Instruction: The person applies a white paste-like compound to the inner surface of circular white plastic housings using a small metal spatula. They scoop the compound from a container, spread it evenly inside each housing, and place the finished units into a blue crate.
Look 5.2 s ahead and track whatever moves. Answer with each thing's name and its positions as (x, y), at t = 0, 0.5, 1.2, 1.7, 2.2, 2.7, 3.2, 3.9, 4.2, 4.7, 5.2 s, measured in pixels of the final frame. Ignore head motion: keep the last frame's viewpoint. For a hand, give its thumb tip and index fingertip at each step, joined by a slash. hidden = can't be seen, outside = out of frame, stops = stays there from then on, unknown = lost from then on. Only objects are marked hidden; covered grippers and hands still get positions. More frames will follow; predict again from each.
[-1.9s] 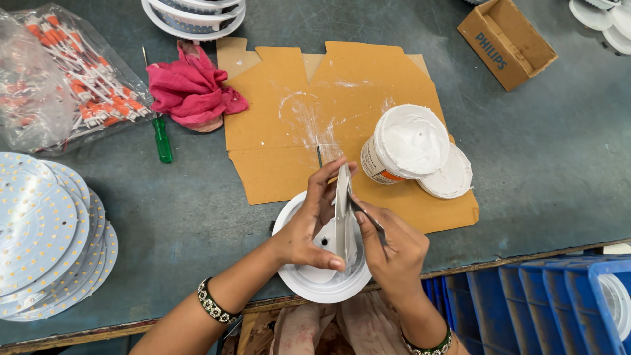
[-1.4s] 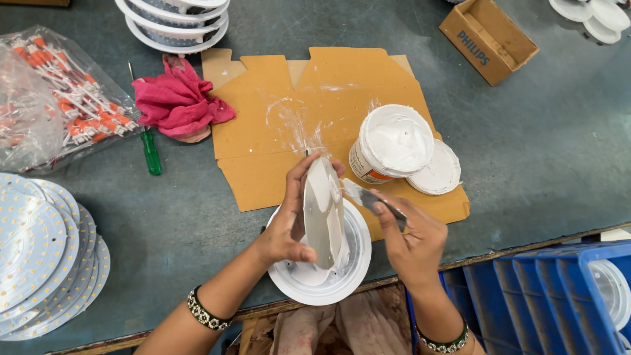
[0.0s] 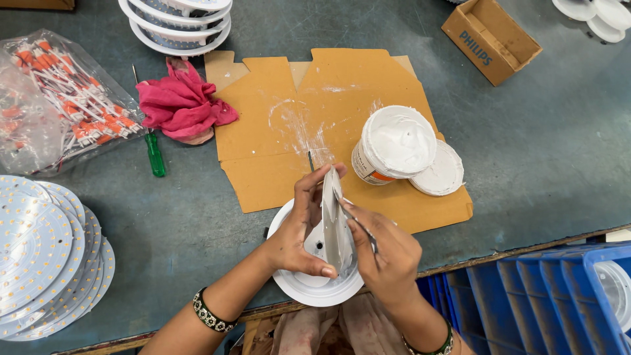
small metal spatula: (353, 218) (377, 212) (345, 220) (370, 256) (347, 214) (389, 230) (311, 236) (339, 236) (360, 248) (325, 217) (322, 234)
round LED board: (333, 221) (319, 217) (321, 213) (316, 208) (318, 222) (323, 217) (312, 204) (323, 222) (318, 215) (325, 223) (321, 217)
left hand: (331, 277)/(325, 165) (296, 254)/(318, 154) (302, 248)/(316, 151) (295, 242)/(310, 148) (290, 249)/(316, 159) (301, 250)/(315, 155) (304, 256)/(295, 148) (306, 280)/(318, 159) (303, 274)/(309, 155) (307, 280)/(321, 160) (305, 273)/(313, 155)
right hand: (353, 220)/(350, 204) (379, 215)/(378, 202) (361, 236)/(354, 227) (394, 266)/(386, 259) (367, 232)/(358, 217) (399, 236)/(396, 226) (325, 263)/(321, 248) (362, 250)/(357, 237) (367, 251)/(363, 239) (343, 237)/(345, 223) (339, 260)/(341, 247)

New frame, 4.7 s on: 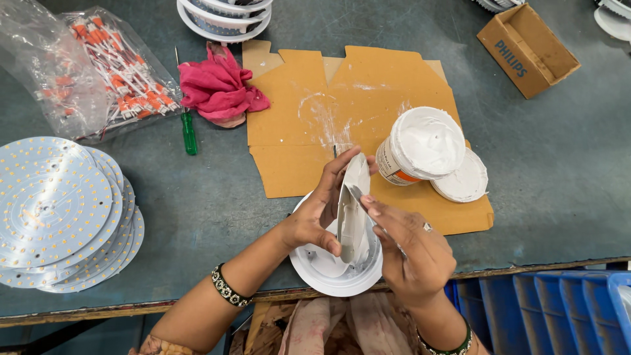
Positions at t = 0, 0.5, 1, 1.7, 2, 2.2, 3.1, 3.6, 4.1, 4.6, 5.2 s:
small metal spatula: (359, 198) (354, 215) (347, 229) (378, 191) (366, 186) (355, 202) (415, 241) (514, 301) (478, 249) (462, 230) (442, 220)
round LED board: (354, 207) (351, 201) (344, 189) (349, 203) (352, 199) (349, 194) (343, 192) (367, 263) (390, 263) (367, 158) outside
round white housing: (338, 245) (338, 245) (338, 245) (338, 245) (338, 245) (338, 245) (338, 245) (338, 245) (338, 245) (320, 149) outside
left hand: (336, 256)/(355, 147) (335, 249)/(347, 142) (328, 222)/(331, 134) (323, 230)/(352, 140) (326, 224)/(354, 140) (322, 212)/(350, 134) (306, 201)/(353, 129) (363, 313)/(396, 247) (376, 340)/(384, 288) (333, 201)/(351, 191) (370, 51)/(375, 10)
right hand: (375, 219)/(379, 205) (368, 241)/(372, 228) (362, 257)/(364, 241) (395, 205)/(393, 191) (381, 204)/(382, 191) (372, 218)/(372, 207) (433, 252)/(432, 242) (525, 309)/(519, 296) (498, 250)/(493, 239) (480, 227)/(471, 216) (461, 214)/(451, 200)

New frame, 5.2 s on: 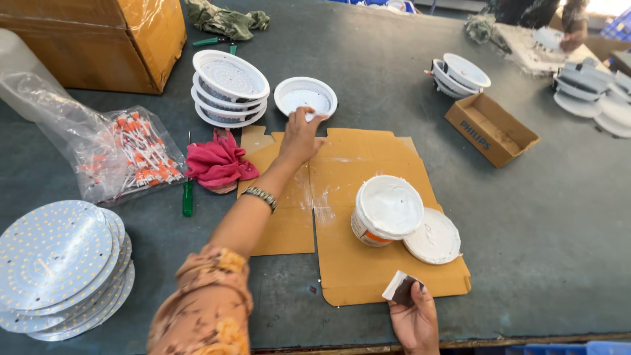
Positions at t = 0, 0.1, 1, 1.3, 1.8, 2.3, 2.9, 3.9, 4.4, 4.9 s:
small metal spatula: (402, 289) (399, 292) outside outside outside outside outside hidden hidden outside
round white housing: hidden hidden outside outside outside outside outside outside (316, 211) (283, 183)
stack of white housings: hidden hidden outside outside outside outside outside outside (313, 225) (276, 209)
left hand: (328, 142)/(327, 114) (332, 165)/(333, 138) outside outside outside outside outside outside (332, 202)/(325, 169) (265, 172)/(256, 153)

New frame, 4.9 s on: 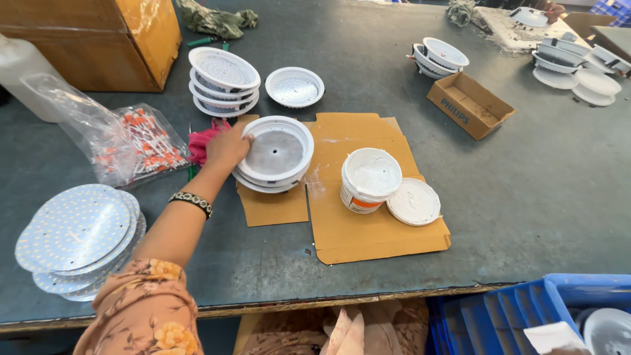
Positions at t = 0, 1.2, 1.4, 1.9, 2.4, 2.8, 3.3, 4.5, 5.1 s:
small metal spatula: (554, 340) (428, 214) (397, 179) (359, 153) (358, 149) (349, 146) (388, 156) (292, 218) (321, 240)
round white housing: (275, 149) (289, 262) (298, 239) (297, 233) (297, 227) (298, 228) (300, 229) (307, 240) (306, 241)
stack of white housings: (270, 172) (255, 156) stops
left hand: (257, 133)/(250, 120) (255, 276)/(266, 267) (268, 279)/(282, 263) (272, 205)/(275, 197) (275, 203)/(278, 196) (274, 202)/(278, 195) (273, 198)/(277, 190) (277, 205)/(280, 219) (276, 208)/(281, 214)
right hand: (597, 344)/(588, 329) (439, 217)/(437, 206) (399, 181)/(398, 172) (367, 154)/(370, 156) (366, 150)/(368, 148) (349, 148)/(350, 142) (389, 156)/(385, 151) (298, 231)/(290, 219) (324, 250)/(319, 240)

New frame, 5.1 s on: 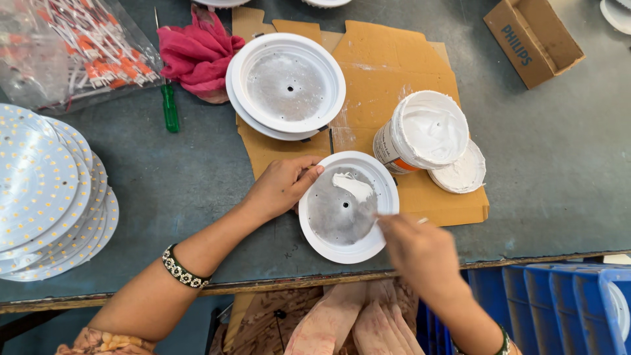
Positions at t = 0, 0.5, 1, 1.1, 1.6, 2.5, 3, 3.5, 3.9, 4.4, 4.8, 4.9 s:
small metal spatula: (380, 216) (344, 183) (374, 185) (367, 183) (331, 191) (334, 228) (376, 230) (341, 190) (330, 203) (339, 224) (340, 244) (358, 231)
left hand: (322, 168)/(323, 174) (324, 171)/(332, 163) (328, 173)/(334, 159) (328, 172)/(334, 158) (327, 171)/(336, 159) (326, 172)/(331, 163) (325, 174)/(333, 164) (326, 177)/(330, 162) (326, 175)/(330, 163) (325, 180)/(329, 166) stops
right hand: (383, 229)/(377, 215) (353, 198)/(347, 183) (369, 185)/(369, 172) (362, 184)/(363, 171) (341, 206)/(332, 190) (352, 252)/(340, 239) (399, 242)/(385, 234) (359, 205)/(346, 191) (347, 219)/(330, 205) (353, 242)/(340, 228) (356, 259)/(342, 247) (375, 246)/(361, 233)

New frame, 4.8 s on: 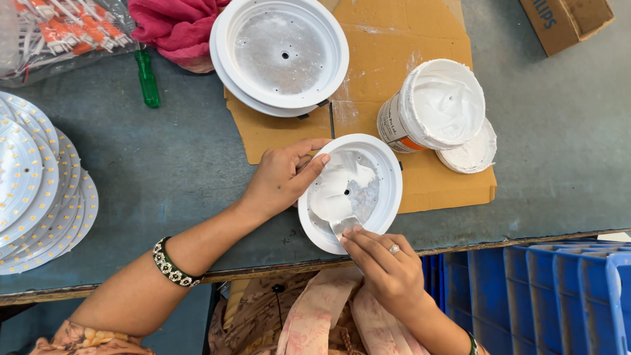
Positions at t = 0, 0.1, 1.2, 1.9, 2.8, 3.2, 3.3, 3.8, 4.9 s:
small metal spatula: (346, 229) (365, 216) (371, 188) (374, 178) (406, 216) (411, 216) (417, 206) (393, 203) (394, 221)
round white housing: (350, 193) (350, 194) (349, 187) (349, 192) (354, 179) (352, 210) (352, 213) (362, 224) (366, 232)
left hand: (327, 160)/(330, 143) (326, 161)/(330, 144) (323, 156)/(328, 139) (324, 158)/(329, 142) (315, 160)/(311, 151) (326, 152)/(321, 150) (333, 158)/(333, 151) (338, 197)/(340, 167) (343, 202)/(349, 169)
right hand: (363, 244)/(348, 233) (383, 232)/(369, 218) (381, 206)/(372, 191) (385, 186)/(377, 172) (404, 217)/(406, 204) (425, 215)/(417, 202) (427, 207)/(418, 194) (395, 212)/(395, 200) (394, 228)/(389, 211)

